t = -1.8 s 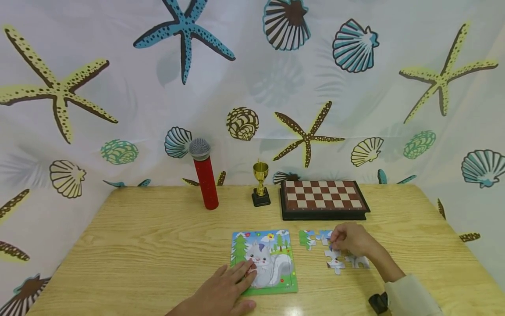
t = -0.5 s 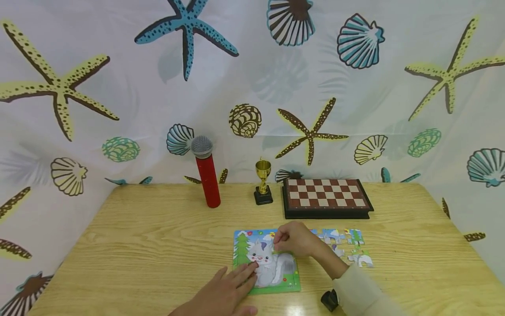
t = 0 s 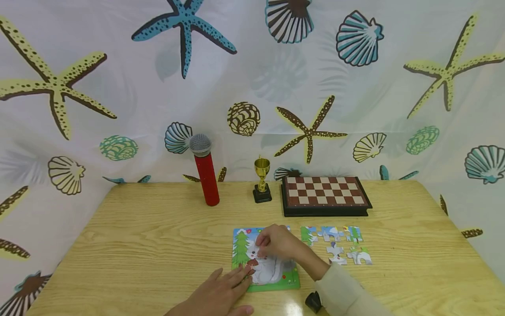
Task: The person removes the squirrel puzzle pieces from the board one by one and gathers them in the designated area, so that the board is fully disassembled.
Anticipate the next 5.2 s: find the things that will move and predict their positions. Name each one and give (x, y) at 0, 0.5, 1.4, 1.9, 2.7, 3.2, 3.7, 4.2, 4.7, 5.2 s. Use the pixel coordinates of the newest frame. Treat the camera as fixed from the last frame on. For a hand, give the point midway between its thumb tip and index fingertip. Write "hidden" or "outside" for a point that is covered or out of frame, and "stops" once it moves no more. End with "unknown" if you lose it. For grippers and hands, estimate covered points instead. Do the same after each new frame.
puzzle piece with green tree and squirrel cheek: (243, 249) (243, 249) (245, 252) (247, 253) (289, 247) (311, 250) (315, 253) stops
right hand: (244, 241) (240, 243) (241, 240) (245, 237) (281, 230) (297, 235) (299, 238) (296, 236) (276, 246) (265, 251)

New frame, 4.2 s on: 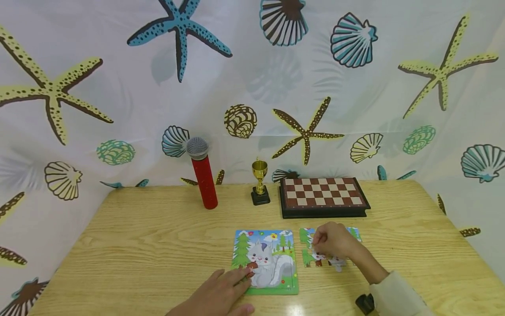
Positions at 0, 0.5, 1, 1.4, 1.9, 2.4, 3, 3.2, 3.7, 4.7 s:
corner puzzle piece with tail base and grass: (287, 281) (287, 281) (287, 281) (287, 281) (287, 281) (287, 279) (282, 270) (291, 267) (318, 266) (366, 281)
left hand: (241, 278) (251, 286) (253, 289) unknown
right hand: (295, 238) (275, 248) (263, 254) (264, 255) (264, 256) (264, 254) (266, 245) (272, 242) (298, 239) (336, 253)

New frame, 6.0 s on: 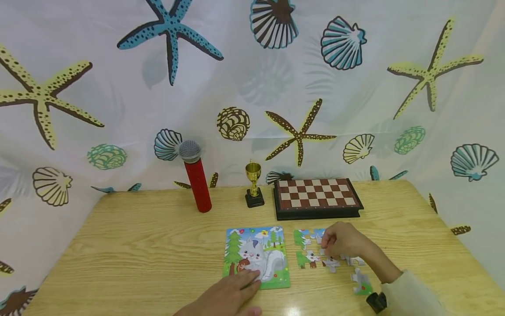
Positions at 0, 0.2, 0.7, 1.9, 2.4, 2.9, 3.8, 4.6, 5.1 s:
puzzle piece with squirrel's white belly: (263, 276) (263, 276) (263, 276) (252, 275) (256, 274) (274, 273) (324, 283) (336, 287) (335, 286)
left hand: (249, 281) (249, 281) (242, 279) (233, 285) unknown
right hand: (304, 242) (288, 243) (258, 249) (247, 256) (248, 255) (265, 251) (309, 258) (316, 265) (303, 257)

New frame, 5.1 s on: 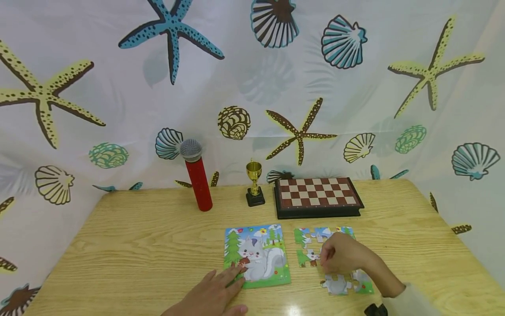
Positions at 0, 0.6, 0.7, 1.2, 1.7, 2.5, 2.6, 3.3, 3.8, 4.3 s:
corner puzzle piece with tree trunk and acorn: (234, 266) (234, 266) (234, 266) (234, 266) (234, 266) (236, 276) (237, 276) (254, 274) (286, 277) (309, 283)
left hand: (235, 280) (232, 279) (230, 277) (224, 273) (224, 276) stops
right hand: (303, 256) (261, 249) (254, 249) (231, 250) (226, 254) (227, 255) (227, 254) (243, 251) (267, 252) (286, 257)

